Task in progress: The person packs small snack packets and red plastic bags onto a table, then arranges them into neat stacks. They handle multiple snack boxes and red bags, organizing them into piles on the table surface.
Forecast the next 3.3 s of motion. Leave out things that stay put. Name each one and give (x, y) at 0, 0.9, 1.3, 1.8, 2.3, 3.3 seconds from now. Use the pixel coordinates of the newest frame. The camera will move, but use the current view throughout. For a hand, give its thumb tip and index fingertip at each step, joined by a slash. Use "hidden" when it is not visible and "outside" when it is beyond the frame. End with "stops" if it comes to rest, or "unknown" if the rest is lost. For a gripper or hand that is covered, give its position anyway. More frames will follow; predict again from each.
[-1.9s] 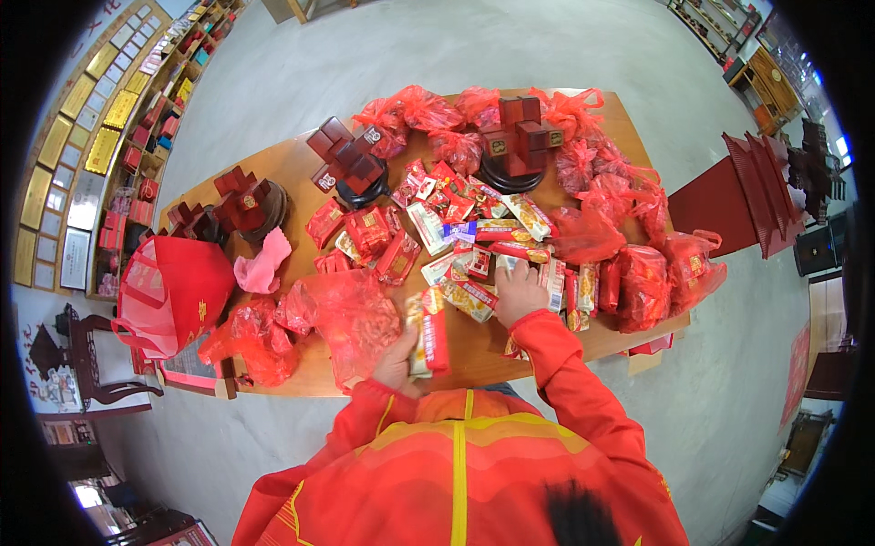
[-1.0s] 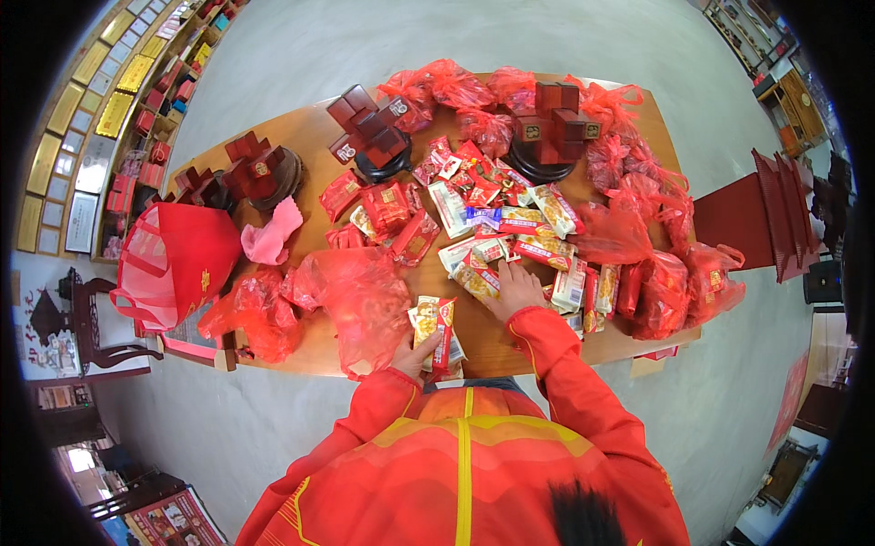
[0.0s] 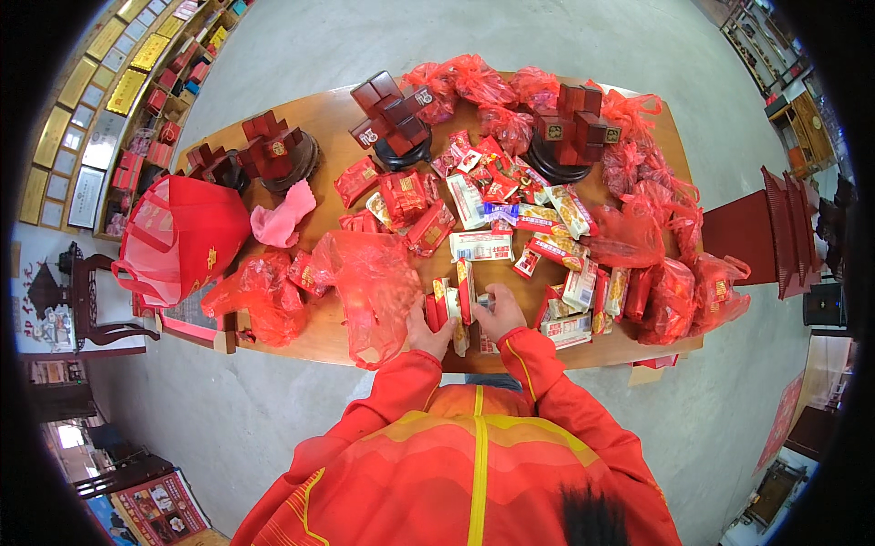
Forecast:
stack of red and yellow snack packets: (443, 308) (445, 306) (448, 300) (457, 310) (459, 304) (456, 321)
red and yellow snack packet: (465, 291) (467, 290) (465, 285) (472, 310) (475, 303) hidden
left hand: (448, 320)/(417, 296) (459, 318)/(432, 301) (458, 313)/(432, 299) (467, 328)/(441, 298) (454, 322)/(440, 302) (428, 302)/(448, 303)
right hand: (471, 309)/(488, 288) (486, 294)/(500, 290) (461, 289)/(483, 280) (480, 319)/(500, 301) (479, 338)/(496, 299) (458, 329)/(480, 295)

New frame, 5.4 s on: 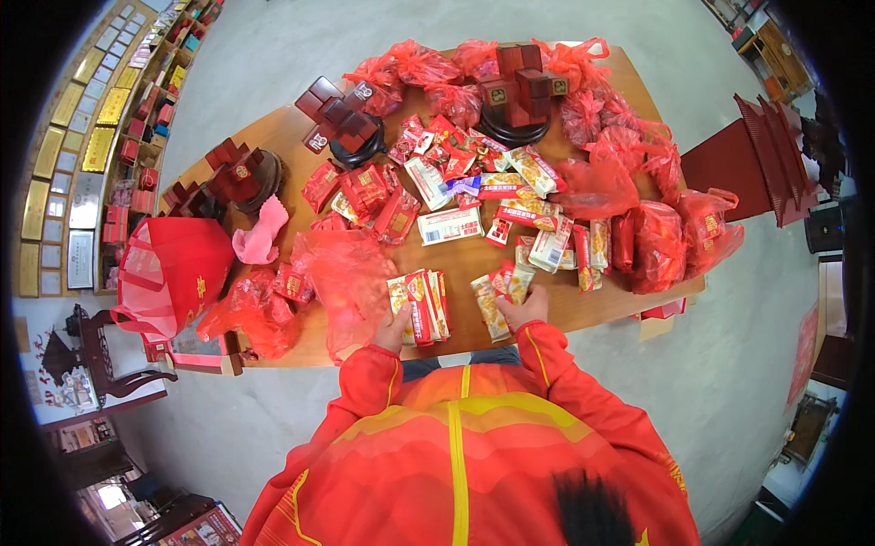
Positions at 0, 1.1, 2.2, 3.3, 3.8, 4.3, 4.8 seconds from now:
small bunch of red and yellow snack packets: (500, 296) (472, 305) (459, 298) (488, 299) (474, 299) stops
right hand: (497, 299)/(521, 288) (486, 290)/(482, 272) (465, 317)/(474, 299) (505, 289)/(483, 288) (477, 298)/(484, 289) (455, 321)/(451, 307) (452, 318)/(443, 296)

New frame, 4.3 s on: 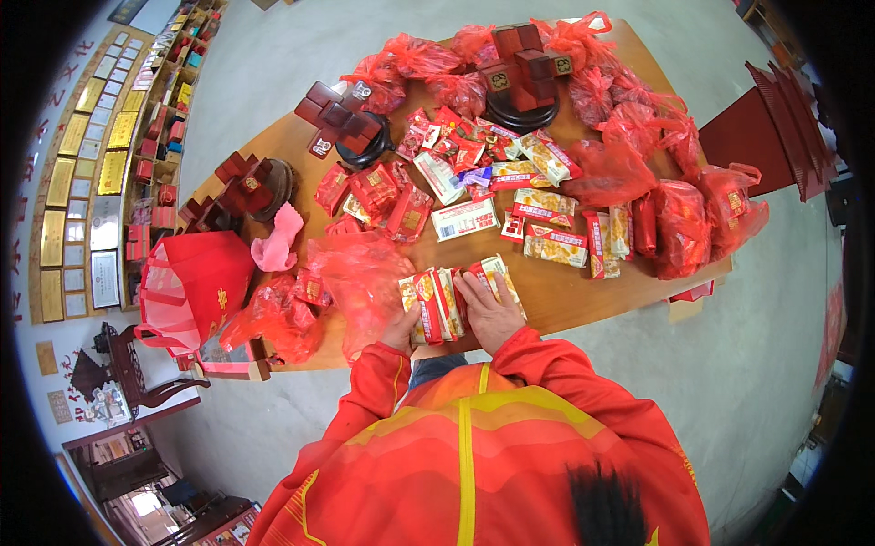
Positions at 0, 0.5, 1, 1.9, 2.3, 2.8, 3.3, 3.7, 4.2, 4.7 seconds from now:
stack of red and yellow snack packets: (431, 306) (432, 305) (431, 306) (454, 306) (455, 306) (457, 307) (467, 304) (550, 287) stops
small bunch of red and yellow snack packets: (492, 289) (493, 289) (495, 291) (497, 297) (497, 297) (497, 297) (493, 300) (574, 284) (589, 273) (589, 273)
handful of red and yellow snack packets: (551, 228) (551, 228) (551, 228) (546, 229) (539, 210) (536, 243) (495, 284) (573, 271) (589, 269) (589, 269)
left hand: (415, 303)/(428, 297) (418, 303)/(430, 297) (419, 303)/(430, 295) (451, 304)/(451, 290) (449, 304)/(445, 288) (455, 306)/(449, 290) (461, 302)/(451, 284) (541, 289)/(526, 274) (510, 265)/(506, 263) (530, 199)/(549, 161)
right hand: (476, 316)/(472, 302) (473, 314)/(462, 292) (470, 319)/(450, 296) (556, 262)/(558, 235) (542, 235)/(557, 199) (525, 263)/(544, 237) (488, 310)/(516, 270) (567, 293)/(588, 257) (604, 251)/(612, 221) (603, 255)/(610, 214)

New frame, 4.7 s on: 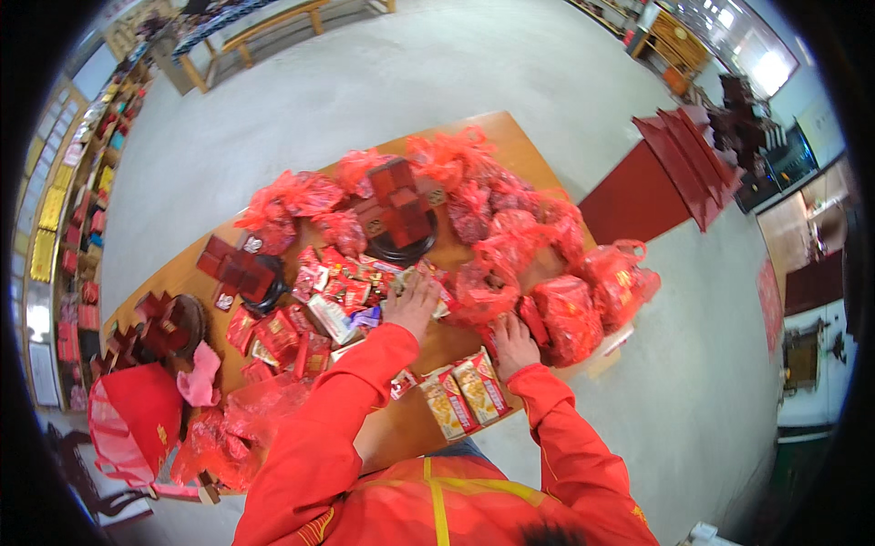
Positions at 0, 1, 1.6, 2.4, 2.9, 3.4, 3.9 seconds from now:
stack of red and yellow snack packets: (448, 403) (448, 403) (448, 403) (448, 403) (448, 403) (463, 386) (466, 396)
small bunch of red and yellow snack packets: (481, 388) (481, 388) (481, 388) (481, 388) (481, 388) (495, 372) (519, 354)
handful of red and yellow snack packets: (481, 384) (481, 384) (481, 384) (481, 384) (481, 384) (493, 371) (523, 348)
bunch of white-backed snack packets: (417, 289) (378, 351) (384, 425) (376, 426) (370, 420) (376, 424) (379, 429)
bunch of red-edged snack packets: (500, 336) (493, 341) (486, 366) (468, 420) (384, 419) (384, 425) (389, 428)
left hand: (421, 321)/(433, 284) (367, 338)/(354, 322) (378, 415)/(366, 400) (373, 418)/(355, 403) (382, 412)/(361, 399) (392, 414)/(366, 399) (396, 422)/(370, 408)
right hand: (499, 356)/(499, 319) (501, 352)/(491, 327) (515, 345)/(499, 322) (491, 416)/(513, 365) (390, 423)/(398, 396) (439, 383)/(454, 363) (444, 380)/(448, 363)

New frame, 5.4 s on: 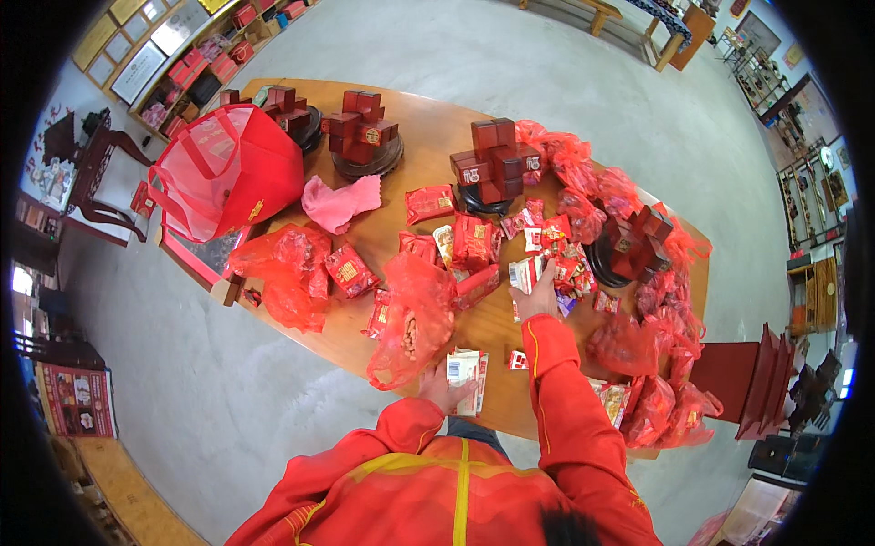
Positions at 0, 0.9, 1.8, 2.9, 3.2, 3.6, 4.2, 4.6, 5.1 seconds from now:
bunch of white-backed snack packets: (465, 379) (461, 384) (468, 383) (470, 383) (469, 381) (470, 380) (469, 375) (482, 383) (487, 375)
white snack packet with barcode: (521, 298) (485, 387) (494, 398) (493, 398) (493, 398) (492, 397) (489, 393) (491, 389) (491, 374)
white snack packet with barcode: (526, 273) (489, 386) (508, 402) (510, 401) (509, 401) (508, 400) (498, 398) (491, 389) (491, 374)
left hand: (473, 386)/(450, 359) (453, 352)/(463, 363) (462, 386)/(456, 363) (471, 397)/(454, 354) (469, 391)/(451, 356) (474, 404)/(451, 350) (469, 388)/(458, 352) (475, 370)/(474, 364) (494, 366)/(490, 355)
right hand: (514, 288)/(548, 264) (485, 386)/(490, 372) (512, 391)/(510, 386) (490, 406)/(513, 389) (490, 405)/(512, 388) (490, 405)/(511, 389) (505, 395)/(510, 381) (491, 389)/(496, 373) (497, 376)/(487, 365)

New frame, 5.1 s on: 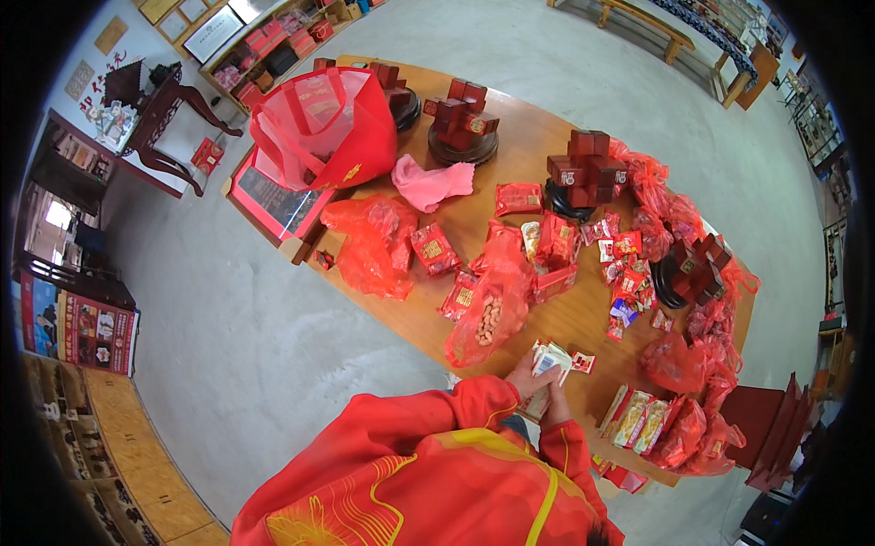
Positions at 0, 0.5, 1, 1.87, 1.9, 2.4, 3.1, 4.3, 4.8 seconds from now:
white snack packet with barcode: (548, 371) (526, 375) (528, 376) (534, 377) (537, 377) hidden hidden hidden (560, 392)
white snack packet with barcode: (548, 371) (525, 376) (526, 377) (534, 377) (537, 377) (532, 372) hidden hidden (571, 396)
red and yellow snack packet: hidden hidden (627, 281) (633, 306) (630, 311) (549, 381) (544, 378) (560, 378) (578, 399)
red and yellow snack packet: (530, 239) (530, 239) (530, 239) (530, 239) (530, 239) (523, 227) (552, 240) (526, 369) (521, 372)
purple candy packet: (623, 313) (619, 310) (588, 323) stops
left hand: (555, 364)/(551, 353) (536, 370)/(531, 355) (536, 371)/(532, 365) (539, 354)/(526, 335) (539, 345)/(526, 326) (523, 232)/(513, 223) (544, 224)/(538, 202) (514, 337)/(501, 351) (516, 374)/(506, 360)
right hand: (554, 374)/(544, 363) (628, 307)/(635, 300) (618, 294)/(641, 296) (644, 304)/(634, 308) (638, 314)/(629, 316) (550, 383)/(553, 377) (570, 378)/(554, 374) (554, 400)/(587, 377) (556, 398)/(583, 392)

